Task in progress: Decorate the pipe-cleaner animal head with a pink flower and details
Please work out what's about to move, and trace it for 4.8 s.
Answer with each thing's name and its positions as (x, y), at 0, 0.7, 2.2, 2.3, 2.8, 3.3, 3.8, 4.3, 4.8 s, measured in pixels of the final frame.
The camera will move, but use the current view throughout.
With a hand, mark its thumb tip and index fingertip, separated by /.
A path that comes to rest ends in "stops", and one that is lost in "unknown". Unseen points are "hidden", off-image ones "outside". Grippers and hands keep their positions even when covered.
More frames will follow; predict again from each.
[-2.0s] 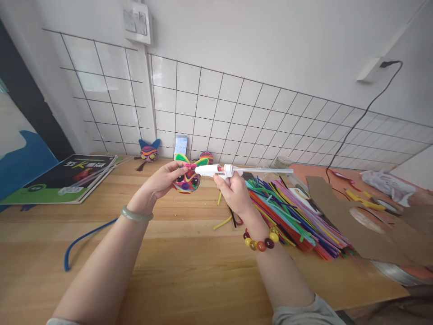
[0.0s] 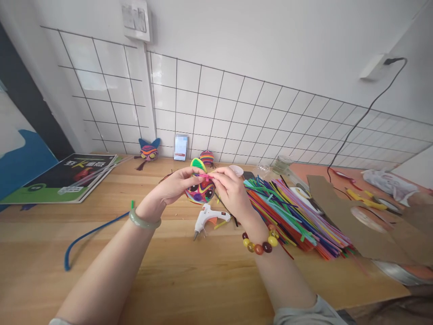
left hand: (206, 178)/(206, 177) (202, 176)/(204, 174) (205, 178)/(202, 165) (205, 178)/(203, 163) (203, 169)/(203, 162) (204, 168)/(203, 161) (209, 177)/(202, 163) stops

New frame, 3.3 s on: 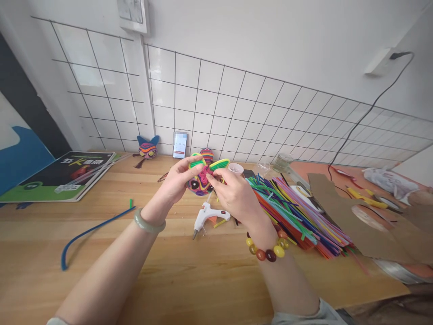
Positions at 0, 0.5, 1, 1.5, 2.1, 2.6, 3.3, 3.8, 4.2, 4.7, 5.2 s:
multicolored pipe-cleaner animal head with green ears: (202, 180) (203, 180) (203, 180) (203, 180) (203, 180) (203, 178) (209, 180) (208, 180) (206, 182) (208, 183) (212, 179)
left hand: (204, 167)/(203, 159) (209, 176)/(202, 162) (208, 177)/(202, 161) (208, 178)/(202, 161) (207, 178)/(201, 161) (206, 176)/(200, 159) (212, 180)/(207, 159) (210, 176)/(210, 159) (200, 157)/(213, 161) (206, 167)/(208, 163) (205, 165)/(207, 158)
right hand: (218, 182)/(206, 176) (216, 182)/(206, 178) (216, 182)/(207, 178) (217, 182)/(206, 177) (217, 182)/(206, 177) (217, 181)/(205, 175) (211, 174)/(209, 165) (211, 173)/(209, 164) (211, 172)/(204, 173) (213, 171)/(206, 182) (219, 169)/(208, 178)

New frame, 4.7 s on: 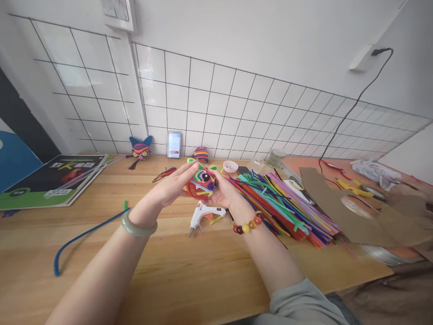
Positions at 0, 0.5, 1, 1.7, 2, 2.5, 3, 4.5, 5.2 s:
multicolored pipe-cleaner animal head with green ears: (202, 181) (205, 177) (212, 170) (214, 169) (212, 171) (219, 166) (222, 164) (222, 164) (216, 166)
left hand: (199, 165)/(202, 161) (198, 163)/(200, 156) (212, 186)/(205, 189) (200, 169)/(198, 168) (204, 175)/(204, 175) (146, 151)/(147, 156) (106, 160)/(105, 159) unknown
right hand: (207, 168)/(200, 180) (213, 166)/(202, 176) (223, 161)/(212, 166) (225, 162)/(209, 167) (220, 163)/(205, 169) (230, 160)/(214, 165) (234, 159)/(217, 163) (234, 157)/(221, 160) (228, 157)/(218, 160)

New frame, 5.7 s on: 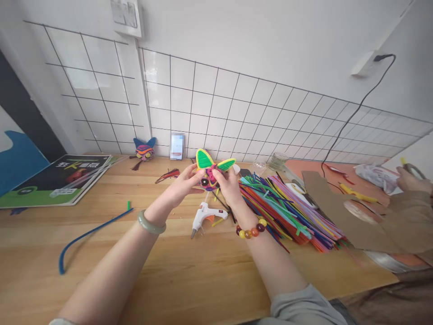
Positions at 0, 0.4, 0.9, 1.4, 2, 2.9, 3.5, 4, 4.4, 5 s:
multicolored pipe-cleaner animal head with green ears: (210, 175) (207, 175) (206, 175) (206, 176) (207, 176) (206, 207) (204, 207) (200, 201) (197, 199) (203, 182)
left hand: (205, 168)/(206, 166) (208, 174)/(209, 169) (209, 177)/(207, 173) (209, 178)/(207, 174) (210, 179)/(209, 172) (204, 191)/(210, 184) (200, 193)/(199, 190) (199, 174)/(195, 179) (198, 172)/(194, 178) (190, 164)/(190, 169)
right hand: (213, 170)/(217, 165) (209, 173)/(215, 165) (209, 172)/(210, 165) (206, 172)/(205, 170) (208, 174)/(210, 171) (207, 196)/(199, 186) (204, 196)/(199, 188) (201, 190)/(196, 185) (198, 191)/(197, 183) (206, 175)/(205, 176)

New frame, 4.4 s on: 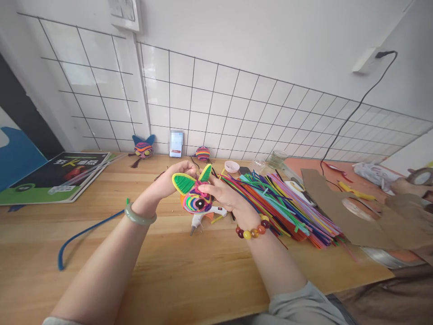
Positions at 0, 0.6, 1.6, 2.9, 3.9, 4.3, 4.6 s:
multicolored pipe-cleaner animal head with green ears: (196, 196) (202, 179) (205, 173) (204, 176) (198, 172) (176, 166) (193, 169)
left hand: (197, 170)/(193, 176) (189, 161)/(189, 167) (209, 173)/(208, 171) (207, 177)/(206, 173) (199, 168)/(201, 167) (178, 157)/(177, 156) (192, 162)/(194, 161)
right hand: (197, 188)/(196, 181) (205, 172)/(204, 173) (206, 169)/(207, 167) (206, 168)/(202, 168) (212, 170)/(210, 173) (286, 148)/(277, 157) (227, 162)/(227, 159)

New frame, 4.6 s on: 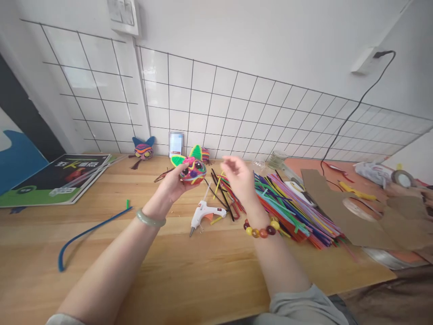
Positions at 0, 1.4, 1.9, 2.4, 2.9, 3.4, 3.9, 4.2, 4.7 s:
multicolored pipe-cleaner animal head with green ears: (192, 170) (196, 168) (190, 168) (194, 169) (197, 170) (183, 160) (200, 167) stops
left hand: (191, 163)/(193, 162) (198, 164)/(200, 167) (189, 160)/(193, 160) (197, 166)/(199, 170) (196, 163)/(199, 165) (179, 152)/(185, 151) (201, 163)/(202, 166) (201, 163)/(200, 166) (199, 164)/(203, 167)
right hand: (226, 163)/(225, 160) (208, 174)/(205, 177) (208, 174)/(206, 178) (200, 181)/(199, 184) (222, 166)/(221, 170) (186, 241)/(179, 234) (211, 174)/(210, 177) (209, 181)/(207, 183) (200, 182)/(197, 180)

